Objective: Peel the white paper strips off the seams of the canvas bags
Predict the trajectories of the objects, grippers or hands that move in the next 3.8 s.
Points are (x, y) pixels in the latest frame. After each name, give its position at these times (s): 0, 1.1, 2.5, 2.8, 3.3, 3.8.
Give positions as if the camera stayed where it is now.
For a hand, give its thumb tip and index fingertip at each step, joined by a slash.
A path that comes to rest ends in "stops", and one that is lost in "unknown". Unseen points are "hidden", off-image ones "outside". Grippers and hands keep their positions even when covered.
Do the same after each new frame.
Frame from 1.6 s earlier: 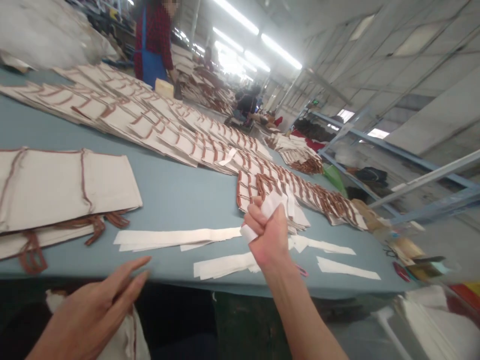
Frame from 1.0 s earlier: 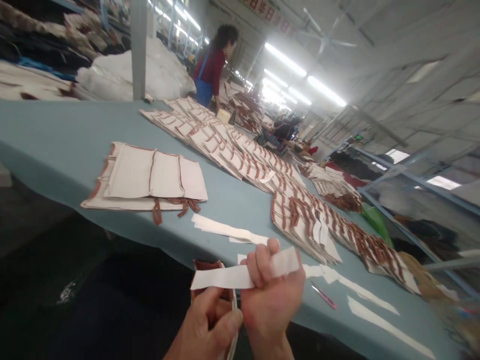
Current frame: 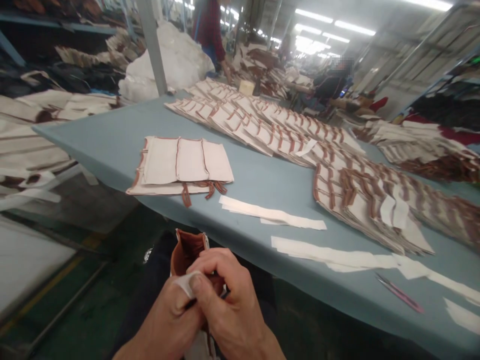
white paper strip: (185, 285) (200, 314) (229, 297) (227, 298) (228, 303) (226, 303)
cream canvas bag with brown lining: (193, 268) (176, 297) (203, 278) (200, 278) (201, 281) (202, 276)
left hand: (222, 284)/(216, 310) (182, 300)/(181, 327) (211, 275)/(199, 307) (204, 275)/(194, 304) (205, 280)/(202, 302) (206, 288)/(207, 296)
right hand: (194, 276)/(190, 285) (197, 310)/(204, 334) (214, 281)/(218, 303) (213, 278)/(215, 299) (215, 280)/(215, 296) (214, 284)/(216, 300)

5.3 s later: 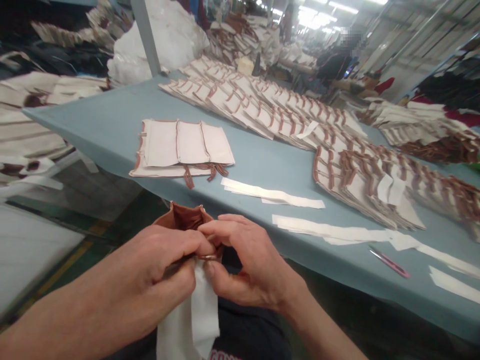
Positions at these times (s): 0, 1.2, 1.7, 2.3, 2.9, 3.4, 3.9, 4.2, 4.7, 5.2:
white paper strip: (205, 312) (214, 316) (200, 313) (195, 313) (198, 304) (196, 310) (187, 315) (189, 317) (196, 316) (192, 314)
cream canvas bag with brown lining: (184, 295) (215, 297) (212, 297) (209, 291) (222, 290) (218, 291) (209, 289) stops
left hand: (190, 260)/(203, 280) (199, 269)/(209, 275) (199, 262)/(198, 276) (204, 246)/(192, 276) (225, 243)/(191, 266) (219, 255)/(191, 279) (209, 272)/(193, 286) (205, 267)/(192, 287) (208, 267)/(197, 289) (210, 266)/(197, 283)
right hand: (206, 262)/(193, 244) (217, 277)/(224, 279) (211, 276)/(219, 281) (208, 277)/(216, 286) (215, 267)/(233, 277) (218, 268)/(228, 281) (216, 264)/(217, 272) (212, 262)/(209, 272) (223, 258)/(218, 283) (222, 262)/(215, 278)

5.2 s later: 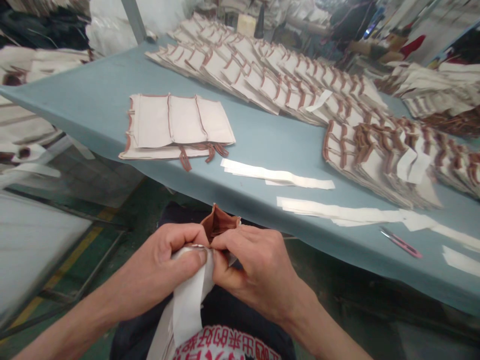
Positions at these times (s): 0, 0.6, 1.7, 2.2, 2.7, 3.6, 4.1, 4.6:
white paper strip: (187, 303) (190, 303) (186, 319) (188, 325) (181, 326) (194, 314) (162, 356) hidden
cream canvas bag with brown lining: (206, 277) (209, 277) (203, 279) (209, 291) (206, 294) (215, 287) (190, 308) (169, 282)
left hand: (207, 252)/(193, 270) (206, 251)/(192, 269) (192, 263)/(191, 287) (191, 271)/(190, 291) unknown
right hand: (221, 247)/(213, 264) (219, 245)/(208, 254) (223, 241)/(201, 241) (206, 266)/(224, 287) (210, 281)/(223, 300) (209, 260)/(225, 282) (189, 290)/(210, 302) (205, 283)/(226, 290)

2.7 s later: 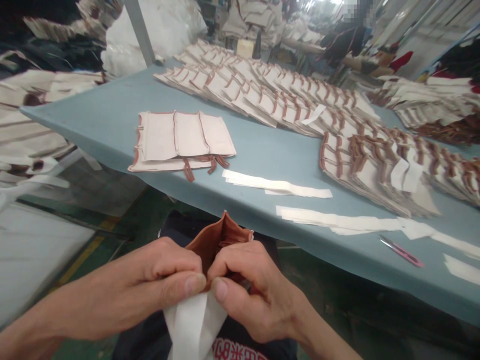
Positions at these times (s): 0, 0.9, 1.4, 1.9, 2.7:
white paper strip: (187, 327) (198, 318) (172, 353) hidden hidden
cream canvas bag with brown lining: (210, 298) (218, 292) (196, 310) (177, 287) (222, 290)
right hand: (213, 287)/(226, 304) (212, 266)/(227, 289) (195, 293)/(213, 306) (210, 287)/(228, 295) (235, 263)/(251, 277)

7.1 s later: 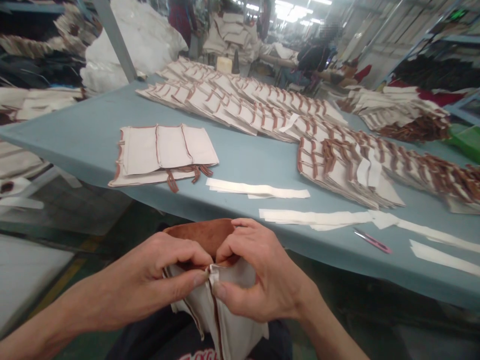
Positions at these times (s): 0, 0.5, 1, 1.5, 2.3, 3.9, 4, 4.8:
cream canvas bag with brown lining: (215, 298) (209, 295) (211, 299) (216, 301) (208, 309) (207, 308) (207, 309) (215, 294)
left hand: (203, 268)/(205, 287) (197, 264)/(200, 283) (194, 268)/(194, 288) (196, 264)/(188, 287) (189, 265)/(186, 282) unknown
right hand: (213, 280)/(222, 275) (214, 266)/(218, 273) (209, 264)/(219, 277) (212, 266)/(217, 274) (207, 261)/(208, 268) (213, 272)/(210, 287) (212, 276)/(208, 291) (214, 257)/(233, 262)

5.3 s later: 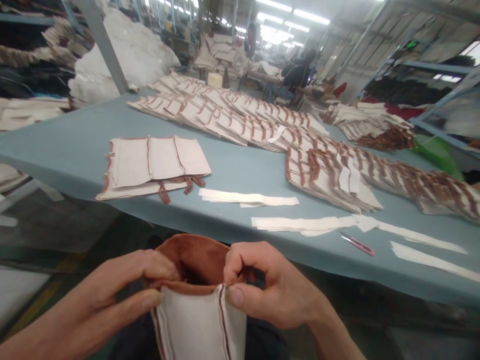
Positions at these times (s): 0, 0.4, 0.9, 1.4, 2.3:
cream canvas bag with brown lining: (198, 305) (202, 313) (191, 313) (188, 314) (178, 307)
right hand: (220, 296)/(237, 298) (204, 288)/(218, 292) (189, 310)/(211, 289) (191, 302)/(211, 296) (190, 265)/(189, 274)

